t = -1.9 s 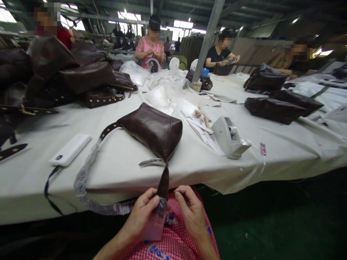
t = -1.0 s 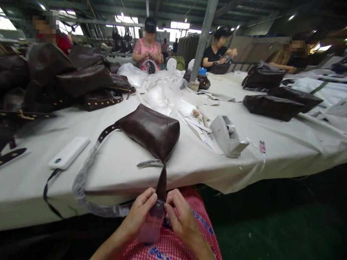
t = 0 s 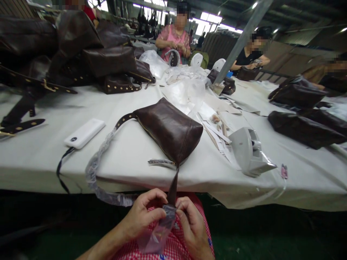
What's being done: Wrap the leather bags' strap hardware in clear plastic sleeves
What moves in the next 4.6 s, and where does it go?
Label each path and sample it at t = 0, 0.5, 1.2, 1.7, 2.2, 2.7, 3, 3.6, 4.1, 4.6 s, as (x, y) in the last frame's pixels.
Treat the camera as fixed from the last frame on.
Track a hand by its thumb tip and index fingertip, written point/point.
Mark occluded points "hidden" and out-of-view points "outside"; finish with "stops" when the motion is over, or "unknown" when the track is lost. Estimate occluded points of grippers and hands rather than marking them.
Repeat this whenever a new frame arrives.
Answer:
dark brown leather bag with studded strap: (170, 129) (170, 129) (171, 129) (172, 128) (179, 129) (179, 130) (179, 130) (173, 129) (170, 129) (169, 128)
clear plastic sleeve: (160, 230) (159, 227) (164, 224) (164, 225) (158, 221) (164, 224) (166, 228) (172, 217) (186, 242) (178, 243)
left hand: (164, 211)/(166, 206) (166, 205)/(164, 208) (168, 215)/(168, 221) (173, 206)/(171, 205) (169, 202)/(167, 202) (174, 204)/(171, 200) (176, 204)/(172, 200) (178, 213)/(177, 213) (174, 217)/(184, 216) (172, 213)/(176, 221)
right hand: (179, 209)/(178, 217) (179, 204)/(176, 197) (176, 198)/(179, 193) (176, 197)/(179, 191) (179, 206)/(176, 212) (180, 209)/(178, 217) (180, 209)/(179, 217) (193, 201)/(183, 200) (179, 223)/(174, 200) (173, 223)/(171, 197)

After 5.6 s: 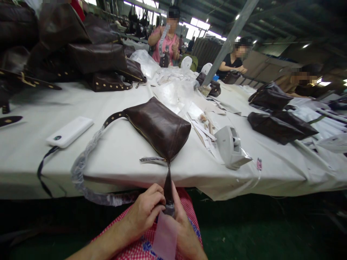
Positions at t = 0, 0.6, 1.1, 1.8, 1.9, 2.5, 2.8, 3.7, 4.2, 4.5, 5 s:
dark brown leather bag with studded strap: (160, 126) (161, 126) (160, 126) (161, 127) (161, 127) (161, 128) (162, 129) (163, 131) stops
clear plastic sleeve: (166, 231) (166, 230) (167, 230) (166, 229) (163, 228) (156, 228) (154, 224) (160, 227) (157, 229) (156, 228) (154, 228)
left hand: (161, 205)/(165, 211) (161, 206)/(165, 211) (159, 206)/(167, 210) (160, 207)/(161, 211) (159, 205)/(162, 211) (155, 206)/(158, 209) (153, 204)/(155, 207) (159, 207)/(157, 215) (161, 201)/(155, 205) (155, 198)/(157, 203) (159, 213)/(162, 215)
right hand: (162, 214)/(170, 184) (160, 214)/(173, 184) (163, 212)/(172, 186) (170, 200)/(165, 188) (168, 201)/(165, 189) (165, 196)/(163, 193) (164, 198)/(165, 198) (165, 200)/(168, 202) (164, 208)/(167, 207) (163, 206)/(167, 206) (161, 207)/(166, 209)

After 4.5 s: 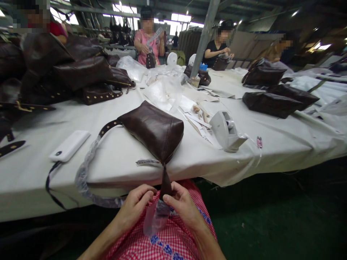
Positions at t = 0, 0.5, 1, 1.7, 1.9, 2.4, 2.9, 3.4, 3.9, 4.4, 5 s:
clear plastic sleeve: (157, 217) (156, 218) (158, 226) (167, 226) (167, 225) (168, 226) (165, 227) (165, 228) (167, 228) (167, 232) (164, 226)
left hand: (154, 192)/(158, 196) (160, 204)/(163, 206) (164, 210)/(157, 214) (170, 199)/(174, 205) (170, 199)/(172, 205) (168, 200)/(174, 205) (166, 202)/(171, 203) (167, 201)/(170, 207) (169, 204)/(170, 206) (169, 214)/(169, 210) (165, 208)/(173, 209)
right hand: (161, 197)/(166, 197) (160, 198)/(165, 199) (164, 208)/(166, 199) (179, 191)/(180, 194) (178, 189)/(179, 193) (174, 195)/(177, 194) (177, 192)/(179, 192) (172, 195)/(175, 194) (174, 191)/(171, 190) (171, 198)/(166, 191) (169, 198)/(166, 191)

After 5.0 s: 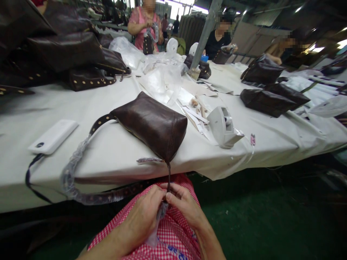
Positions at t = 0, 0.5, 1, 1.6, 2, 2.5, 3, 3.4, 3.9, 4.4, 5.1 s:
clear plastic sleeve: (158, 222) (155, 228) (151, 215) (145, 224) (149, 225) (152, 224) (154, 204) (148, 204) (152, 197) (154, 195) (155, 188)
left hand: (159, 204)/(168, 204) (165, 206)/(161, 212) (154, 196)/(159, 197) (154, 197)/(153, 191) (156, 196)/(154, 191) (157, 200)/(156, 194) (156, 211)/(161, 200) (158, 202)/(164, 196) (157, 202)/(160, 200) (151, 221)/(163, 196) (151, 221)/(162, 194)
right hand: (165, 195)/(161, 187) (162, 200)/(158, 196) (157, 188)/(161, 188) (165, 199)/(161, 202) (162, 207)/(156, 211) (162, 205)/(158, 211) (164, 191)/(162, 194) (163, 188)/(162, 192) (160, 192)/(159, 194) (167, 177)/(166, 181) (168, 155)/(168, 159)

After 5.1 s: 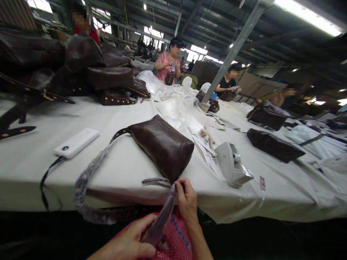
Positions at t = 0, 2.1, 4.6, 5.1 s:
dark brown leather bag with studded strap: (164, 145) (159, 132) hidden hidden
clear plastic sleeve: (162, 217) hidden hidden (194, 157)
left hand: (155, 256)/(168, 226) (194, 189)/(196, 178) unknown
right hand: (178, 182)/(177, 186) (186, 159)/(183, 160) unknown

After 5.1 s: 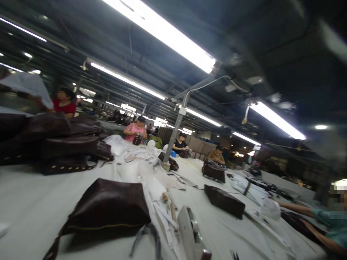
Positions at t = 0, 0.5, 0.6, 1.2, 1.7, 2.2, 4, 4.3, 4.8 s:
dark brown leather bag with studded strap: hidden (109, 214) (108, 216) (102, 214) (100, 216) (100, 215) (114, 208) (118, 209) (117, 211)
small thread snips: (235, 256) outside outside outside outside outside hidden hidden hidden

